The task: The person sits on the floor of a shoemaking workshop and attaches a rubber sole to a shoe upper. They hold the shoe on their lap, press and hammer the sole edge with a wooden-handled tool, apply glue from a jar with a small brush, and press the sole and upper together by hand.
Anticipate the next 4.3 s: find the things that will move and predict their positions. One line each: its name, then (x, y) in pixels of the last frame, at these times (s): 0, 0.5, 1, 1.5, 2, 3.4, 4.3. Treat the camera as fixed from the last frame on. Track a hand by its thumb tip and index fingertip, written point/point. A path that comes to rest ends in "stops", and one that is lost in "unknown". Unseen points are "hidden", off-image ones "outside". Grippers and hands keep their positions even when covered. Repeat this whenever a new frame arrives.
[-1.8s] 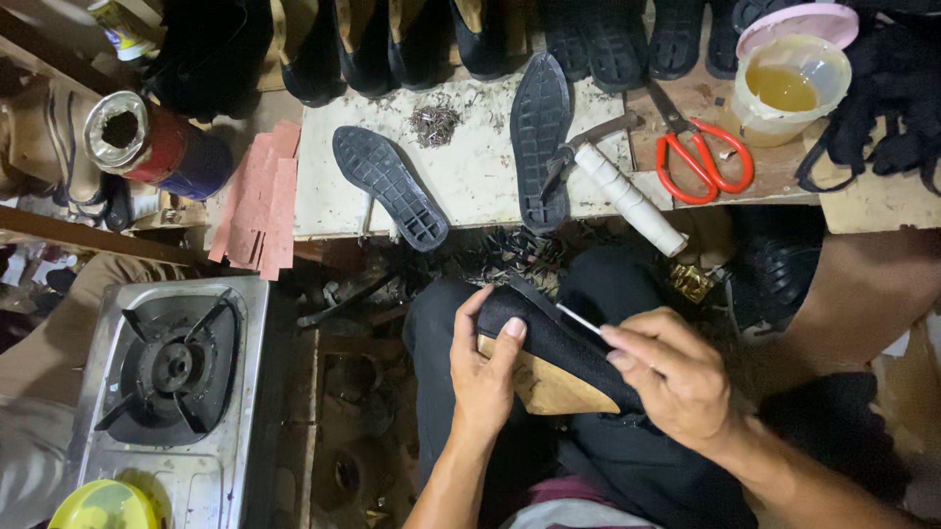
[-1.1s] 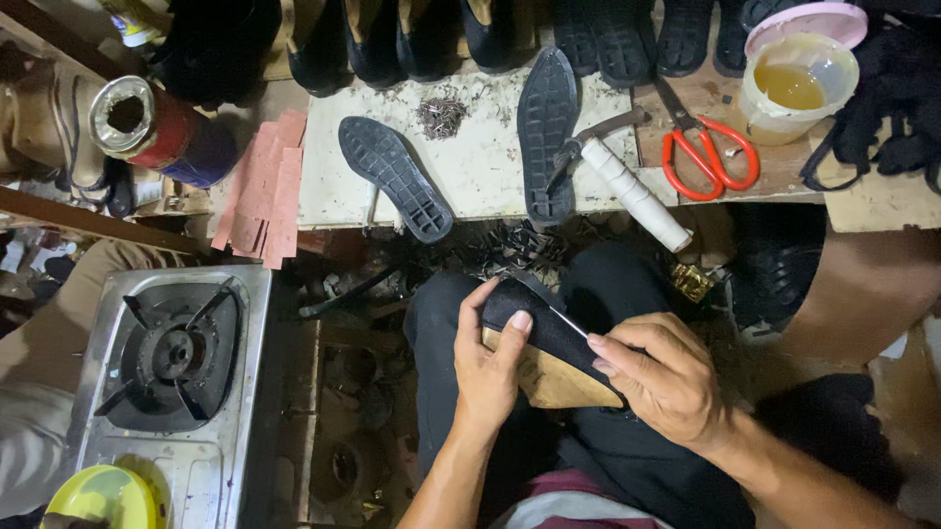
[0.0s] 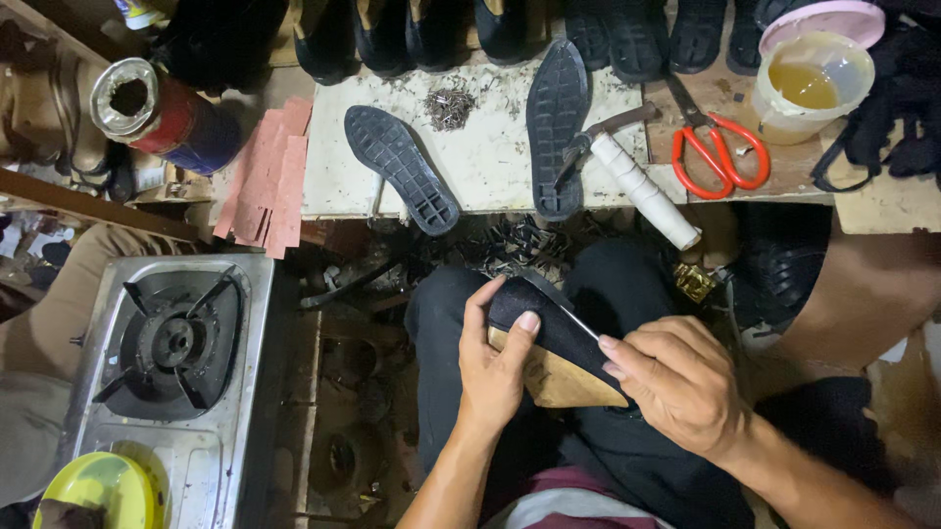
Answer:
black shoe with sole on wooden last: (559, 348) (562, 353) (562, 354) (573, 369) (579, 382) (583, 382) (570, 341)
thin metal awl: (584, 326) (574, 315) (582, 327) (746, 154) (675, 144) (668, 163) (668, 163)
left hand: (532, 316)/(509, 283) (542, 326)/(515, 285) (536, 325)/(512, 286) (518, 335)/(500, 290) (498, 344)/(487, 308) (562, 365)/(562, 334) (564, 384)/(541, 319)
right hand: (611, 366)/(605, 339) (600, 356)/(596, 328) (611, 371)/(604, 341) (759, 185)/(755, 169) (691, 168)/(699, 132) (626, 413)/(617, 332) (617, 383)/(620, 318)

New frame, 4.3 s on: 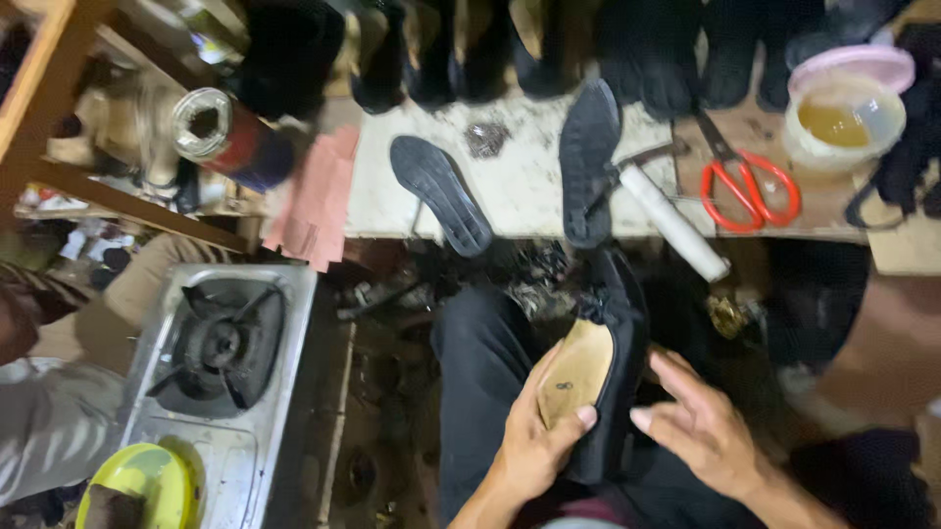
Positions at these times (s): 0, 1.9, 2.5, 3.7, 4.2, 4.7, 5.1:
black shoe upper on last with pink strip: hidden hidden outside (600, 463) (589, 451) (575, 433) (567, 427)
black rubber sole: (440, 193) (440, 193) (440, 193) (440, 193) (440, 193) (438, 181) (561, 264)

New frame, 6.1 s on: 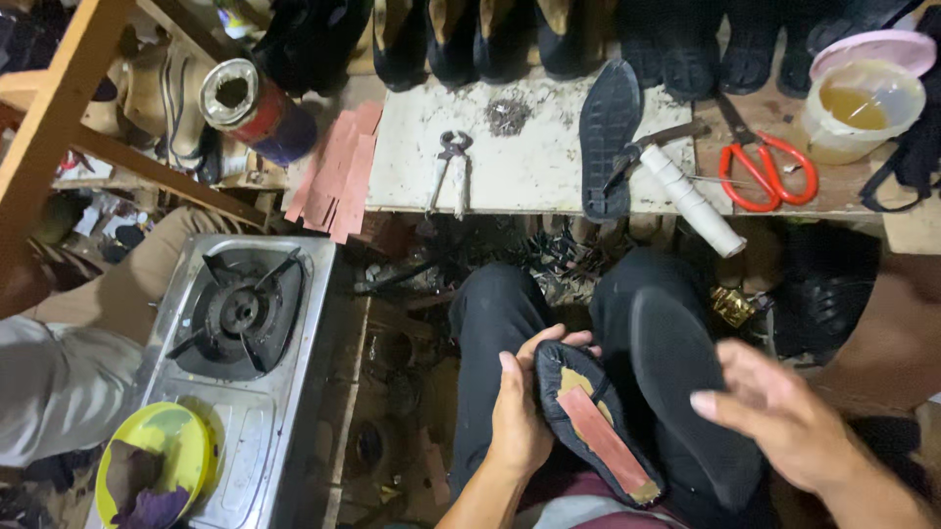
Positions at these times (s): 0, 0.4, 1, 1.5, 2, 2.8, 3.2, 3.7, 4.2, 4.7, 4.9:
black shoe upper on last with pink strip: (597, 423) (588, 381) (589, 373) (611, 417) (572, 440) (554, 454) (552, 457) (566, 473) (575, 474) (611, 382) (612, 383)
black rubber sole: (691, 394) (627, 454) (623, 439) (608, 464) (578, 483) (552, 493) (539, 500) (561, 510) (572, 508) (626, 412) (628, 412)
left hand: (501, 354)/(560, 328) (512, 374)/(579, 336) (533, 400)/(581, 330) (563, 414)/(573, 371) (540, 434)/(543, 414) (516, 462)/(518, 443) (503, 472)/(501, 455) (521, 487)/(517, 457) (548, 490)/(539, 465) (595, 436)/(576, 393) (598, 435)/(583, 393)
right hand: (705, 403)/(700, 366) (645, 465)/(641, 451) (654, 461)/(652, 448) (635, 492)/(634, 480) (597, 502)/(603, 494) (569, 499)/(577, 494) (557, 501)/(566, 497) (595, 513)/(607, 502) (592, 502)/(607, 495) (656, 395)/(664, 350) (656, 389)/(662, 357)

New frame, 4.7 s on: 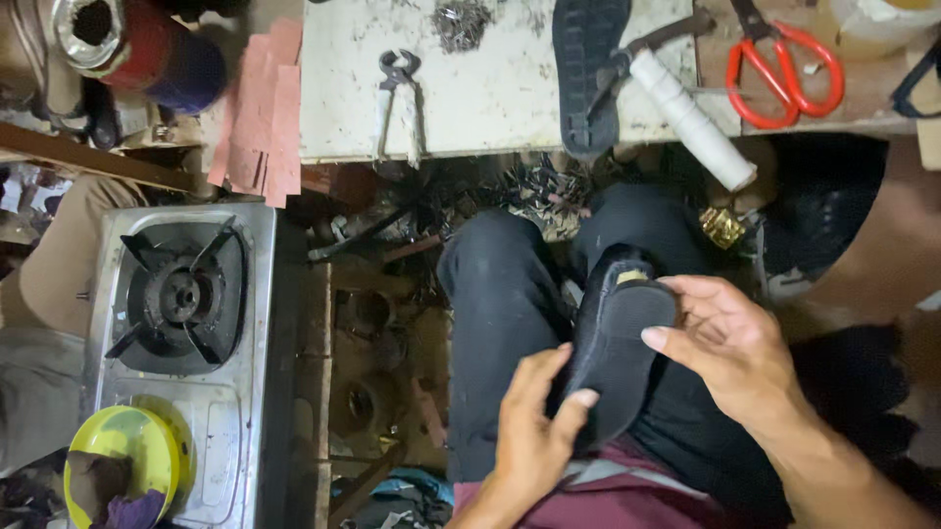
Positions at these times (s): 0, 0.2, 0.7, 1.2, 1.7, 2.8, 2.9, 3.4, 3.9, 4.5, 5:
black shoe upper on last with pink strip: (603, 331) (604, 328) (609, 340) (612, 350) (610, 395) (538, 417) (533, 422) (535, 439) (555, 445) (598, 439) (610, 454)
black rubber sole: (620, 363) (623, 360) (614, 376) (611, 379) (612, 425) (542, 453) (536, 457) (539, 474) (557, 477) (617, 462) (616, 484)
left hand: (587, 393)/(565, 348) (591, 390)/(573, 345) (600, 333)/(582, 313) (601, 337)/(598, 266) (617, 395)/(598, 358) (517, 461)/(508, 415) (516, 466)/(506, 422) (525, 478)/(510, 447) (525, 490)/(510, 456) (611, 492)/(598, 402) (597, 501)/(598, 423)
right hand: (653, 340)/(660, 289) (651, 329)/(657, 293) (639, 349)/(644, 318) (637, 351)/(644, 326) (630, 414)/(638, 382) (577, 458)/(573, 444) (569, 466)/(567, 448) (566, 469)/(566, 458) (601, 467)/(608, 448) (634, 473)/(634, 417) (652, 482)/(649, 448)

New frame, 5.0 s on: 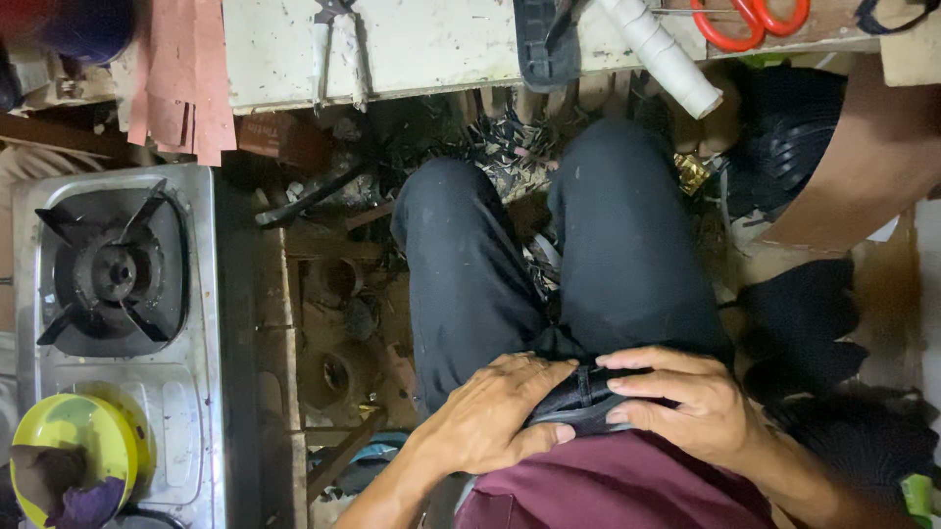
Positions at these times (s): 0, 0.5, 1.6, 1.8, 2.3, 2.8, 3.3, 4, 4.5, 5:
black shoe upper on last with pink strip: (579, 392) (580, 397) (564, 413) (567, 403) (566, 365) (567, 326) (564, 335) (531, 336) (557, 349) (572, 321)
black rubber sole: (585, 420) (584, 425) (573, 431) (578, 430) (578, 383) (525, 326) (517, 339) (541, 343) (586, 340) (605, 305)
hammer with white-wrapped handle: (650, 41) (650, 41) (650, 41) (650, 41) (650, 41) (650, 41) (650, 41) (631, 11) (680, 323) (686, 346)
left hand: (567, 438)/(567, 364) (569, 445)/(570, 367) (574, 447)/(570, 372) (566, 458)/(564, 377) (547, 417)/(542, 334) (550, 303)/(469, 182) (523, 302)/(495, 193) (454, 247)/(495, 225) (523, 221)/(548, 225) (618, 287)/(571, 226)
right hand: (620, 416)/(616, 384) (613, 417)/(608, 373) (578, 437)/(582, 392) (606, 435)/(596, 374) (634, 356)/(613, 293) (583, 372)/(577, 308) (579, 383)/(565, 311) (628, 35)/outside (663, 279)/(646, 243) (666, 315)/(652, 296)

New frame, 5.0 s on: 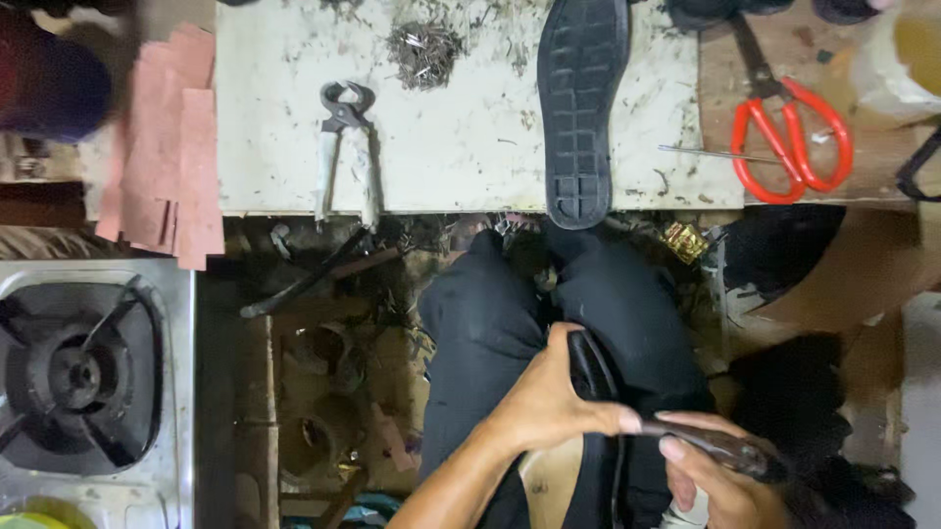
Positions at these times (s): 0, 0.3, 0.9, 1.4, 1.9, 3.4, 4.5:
black shoe upper on last with pink strip: (581, 448) (596, 429) (575, 460) outside outside (568, 405) (591, 429)
black rubber sole: (616, 433) (614, 422) (611, 445) outside hidden (606, 407) (642, 436)
hammer with white-wrapped handle: (694, 473) (702, 449) (690, 441) outside outside (705, 524) (722, 482)
left hand: (632, 424)/(580, 332) (636, 437)/(580, 348) (640, 443)/(602, 343) outside/(668, 514) outside (565, 421)/(586, 419) (594, 477)/(599, 418)
right hand: (675, 438)/(659, 409) (659, 417)/(651, 405) (668, 399)/(644, 374) outside/(720, 495) outside/(740, 457) (653, 486)/(650, 465) (695, 413)/(678, 423)

